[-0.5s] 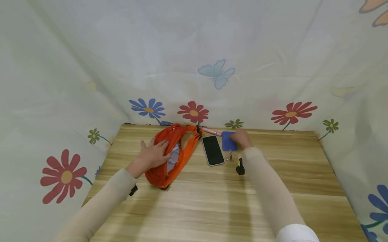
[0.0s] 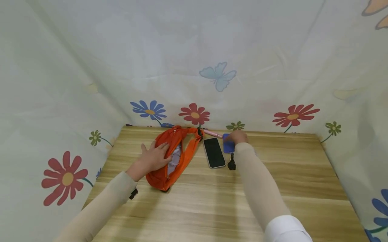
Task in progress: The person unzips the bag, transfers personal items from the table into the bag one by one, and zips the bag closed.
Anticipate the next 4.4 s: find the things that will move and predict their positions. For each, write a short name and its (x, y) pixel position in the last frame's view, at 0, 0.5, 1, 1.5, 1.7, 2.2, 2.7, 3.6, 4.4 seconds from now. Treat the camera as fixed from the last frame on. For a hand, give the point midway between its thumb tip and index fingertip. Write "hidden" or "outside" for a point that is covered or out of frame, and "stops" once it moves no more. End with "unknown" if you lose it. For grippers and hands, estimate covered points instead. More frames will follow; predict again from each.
blue card holder with clip: (229, 143) (228, 142) (234, 140) (238, 135) (235, 133) (212, 140) (184, 151) (174, 148) hidden
left hand: (168, 150) (168, 150) (169, 149) (169, 151) (169, 151) (165, 148) (165, 145) (167, 143) (168, 142)
right hand: (224, 138) (225, 140) (231, 137) (236, 133) (232, 131) (210, 136) (183, 145) (174, 140) (168, 148)

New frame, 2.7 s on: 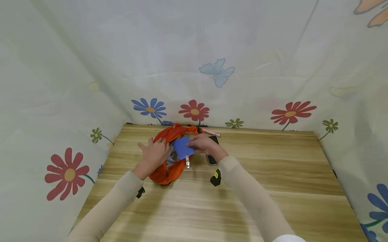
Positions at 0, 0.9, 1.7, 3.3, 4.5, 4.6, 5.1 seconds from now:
blue card holder with clip: (184, 148) (175, 144) hidden hidden hidden hidden hidden
left hand: (165, 142) (167, 140) (169, 139) (171, 140) (173, 146) stops
right hand: (183, 142) (174, 137) (168, 145) (169, 146) (211, 146) (211, 145) (206, 146)

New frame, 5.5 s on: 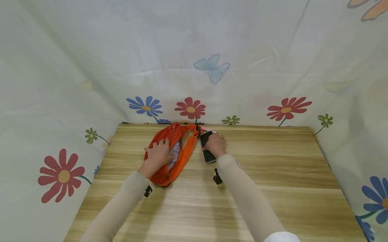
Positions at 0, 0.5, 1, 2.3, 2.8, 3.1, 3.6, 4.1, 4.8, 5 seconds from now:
black smartphone: (208, 147) (200, 147) (175, 148) hidden hidden hidden hidden hidden hidden hidden
right hand: (202, 145) (197, 144) (174, 145) (179, 149) (181, 148) (183, 151) (203, 143) (208, 136) (205, 127) (205, 127)

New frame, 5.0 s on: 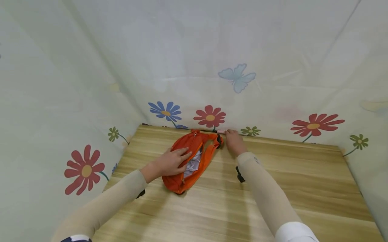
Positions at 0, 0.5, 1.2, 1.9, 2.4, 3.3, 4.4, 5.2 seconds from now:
slim pink tube: (224, 132) (226, 141) (231, 143) (211, 152) (203, 158) (196, 160) (188, 163) hidden
left hand: (186, 158) (188, 159) (188, 157) (188, 154) (186, 150) (189, 150) (185, 148) (185, 145)
right hand: (222, 135) (223, 141) (229, 147) (209, 157) (200, 162) (195, 163) (188, 157) (185, 156)

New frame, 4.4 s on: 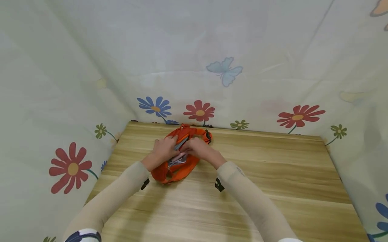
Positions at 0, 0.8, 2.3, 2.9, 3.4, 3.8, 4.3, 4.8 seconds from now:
left hand: (176, 143) (175, 140) (180, 144) (179, 148) (166, 158) (163, 171) (162, 170) (166, 161)
right hand: (179, 151) (176, 152) (187, 156) (187, 154) (185, 161) (173, 174) (171, 172) (170, 168)

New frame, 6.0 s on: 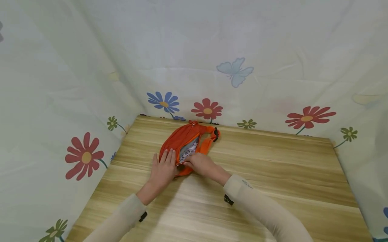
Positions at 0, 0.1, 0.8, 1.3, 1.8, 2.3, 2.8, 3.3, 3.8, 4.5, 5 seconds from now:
orange waist bag: (184, 146) (184, 146) (184, 147) (183, 147) (184, 147) (184, 148) (183, 149) (186, 148) (187, 150) (187, 148) (189, 151)
left hand: (173, 158) (173, 159) (173, 160) (172, 158) (172, 158) (173, 159) (172, 162) (185, 150) (185, 146) (185, 148) (193, 140)
right hand: (181, 163) (181, 161) (186, 156) (189, 153) (190, 151) (192, 148) (194, 145) (190, 149) (198, 144) (199, 134) (204, 140)

